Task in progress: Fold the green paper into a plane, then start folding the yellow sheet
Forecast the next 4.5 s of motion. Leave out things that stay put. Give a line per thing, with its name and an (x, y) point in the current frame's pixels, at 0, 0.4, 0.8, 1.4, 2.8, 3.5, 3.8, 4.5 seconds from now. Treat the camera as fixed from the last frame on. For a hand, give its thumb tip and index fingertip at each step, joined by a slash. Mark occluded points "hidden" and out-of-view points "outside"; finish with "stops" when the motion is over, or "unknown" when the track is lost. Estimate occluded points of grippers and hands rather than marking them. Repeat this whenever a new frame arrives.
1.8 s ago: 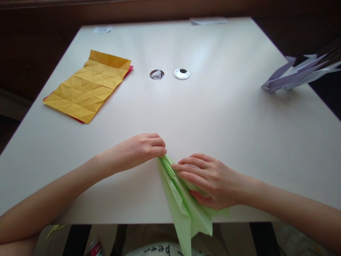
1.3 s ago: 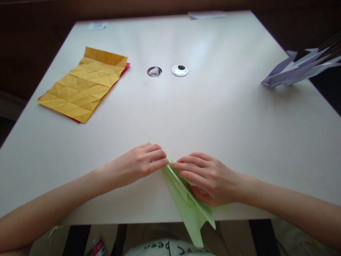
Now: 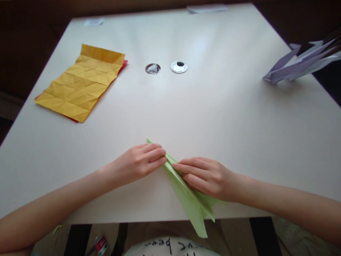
left hand: (162, 162)/(167, 161) (163, 164)/(167, 161) (162, 161)/(169, 160) (163, 162)/(168, 161) (162, 160)/(168, 160) (161, 156)/(158, 152) (161, 156)/(156, 150) (161, 159)/(170, 160)
right hand: (188, 176)/(188, 181) (188, 177)/(188, 183) (190, 177)/(187, 182) (191, 182)/(188, 184) (187, 181)/(174, 169) stops

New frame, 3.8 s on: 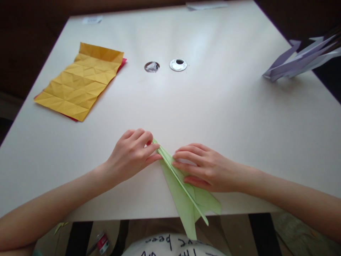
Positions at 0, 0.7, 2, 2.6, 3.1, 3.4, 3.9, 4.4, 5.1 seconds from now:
light green folded paper plane: (183, 184) (183, 184) (184, 185) (183, 185) (192, 168) (183, 158) (182, 156) (184, 153) (180, 152)
left hand: (161, 154)/(156, 148) (160, 157)/(170, 158) (163, 163)/(171, 162) (163, 161)/(171, 162) (163, 159)/(168, 157) (166, 161)/(170, 157) (168, 162)/(171, 158) (168, 159)/(171, 158) (167, 155)/(168, 155)
right hand: (186, 179)/(173, 167) (186, 179)/(173, 167) (181, 175)/(176, 167) (188, 187)/(174, 166) (203, 149)/(190, 147) (192, 164)/(187, 158) (191, 159)/(188, 159) (198, 152)/(193, 155) (193, 152)/(188, 156)

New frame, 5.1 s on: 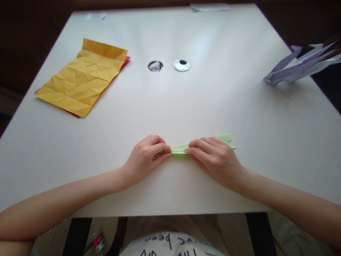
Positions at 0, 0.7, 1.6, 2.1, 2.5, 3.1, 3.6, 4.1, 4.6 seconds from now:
light green folded paper plane: (182, 151) (185, 148) (186, 148) (186, 148) (186, 148) (186, 148) (185, 147) (190, 148) (184, 148)
left hand: (169, 153)/(170, 153) (164, 149)/(164, 151) (169, 152)/(174, 151) (168, 151)/(173, 150) (168, 151)/(173, 151) (169, 152)/(174, 151) (169, 153)/(174, 151) (165, 148)/(168, 145) (166, 148)/(168, 146)
right hand: (194, 151)/(189, 155) (195, 149)/(192, 152) (194, 147)/(194, 148) (196, 146)/(195, 151) (196, 148)/(195, 152) (195, 149)/(194, 151) (193, 151)/(190, 150) (201, 148)/(199, 146) (193, 155)/(189, 155)

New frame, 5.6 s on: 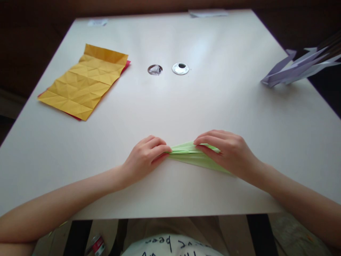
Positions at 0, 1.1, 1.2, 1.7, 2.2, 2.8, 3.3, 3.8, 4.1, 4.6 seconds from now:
left hand: (167, 154)/(171, 153) (168, 154)/(172, 152) (168, 154)/(172, 152) (168, 154)/(171, 153) (168, 155)/(172, 154) (169, 155)/(173, 153) (170, 160)/(179, 154) stops
right hand: (199, 145)/(197, 147) (195, 153)/(193, 156) (194, 153)/(193, 156) (192, 153)/(192, 156) (192, 153)/(194, 158) (191, 154)/(191, 156) (188, 156)/(186, 156) (189, 155)/(189, 157) (189, 156)/(187, 155) (189, 156)/(185, 154)

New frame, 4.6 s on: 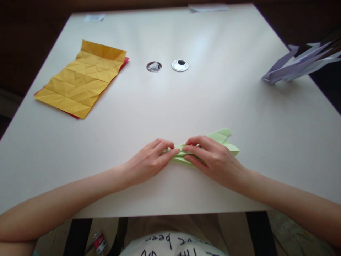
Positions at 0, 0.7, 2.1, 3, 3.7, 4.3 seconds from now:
light green folded paper plane: (184, 154) (184, 155) (185, 147) (182, 152) stops
left hand: (169, 157)/(181, 151) (171, 164)/(179, 160) (168, 168)/(179, 159) (169, 164)/(176, 160) stops

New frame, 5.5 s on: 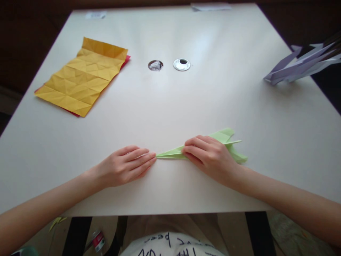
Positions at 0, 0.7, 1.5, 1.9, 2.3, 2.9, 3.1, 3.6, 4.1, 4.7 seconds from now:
light green folded paper plane: (181, 152) (182, 150) (191, 153) (197, 178) (198, 177) (198, 180) (198, 180) (197, 179) (196, 175) (192, 162)
left hand: (146, 166)/(155, 164) (171, 163)/(176, 159) (177, 162)/(174, 160) (178, 160)/(178, 158) (178, 166)/(180, 162) (179, 164)/(180, 159) (179, 164)/(180, 160) (179, 162)/(176, 160) (177, 160)/(171, 155) (172, 155)/(169, 146)
right hand: (187, 151)/(185, 156) (189, 150)/(186, 154) (199, 155)/(196, 155) (199, 167)/(192, 172) (198, 161)/(196, 164) (198, 165)/(193, 170) (197, 164)/(194, 168) (195, 165)/(193, 164) (192, 158)/(190, 156) (181, 149)/(183, 154)

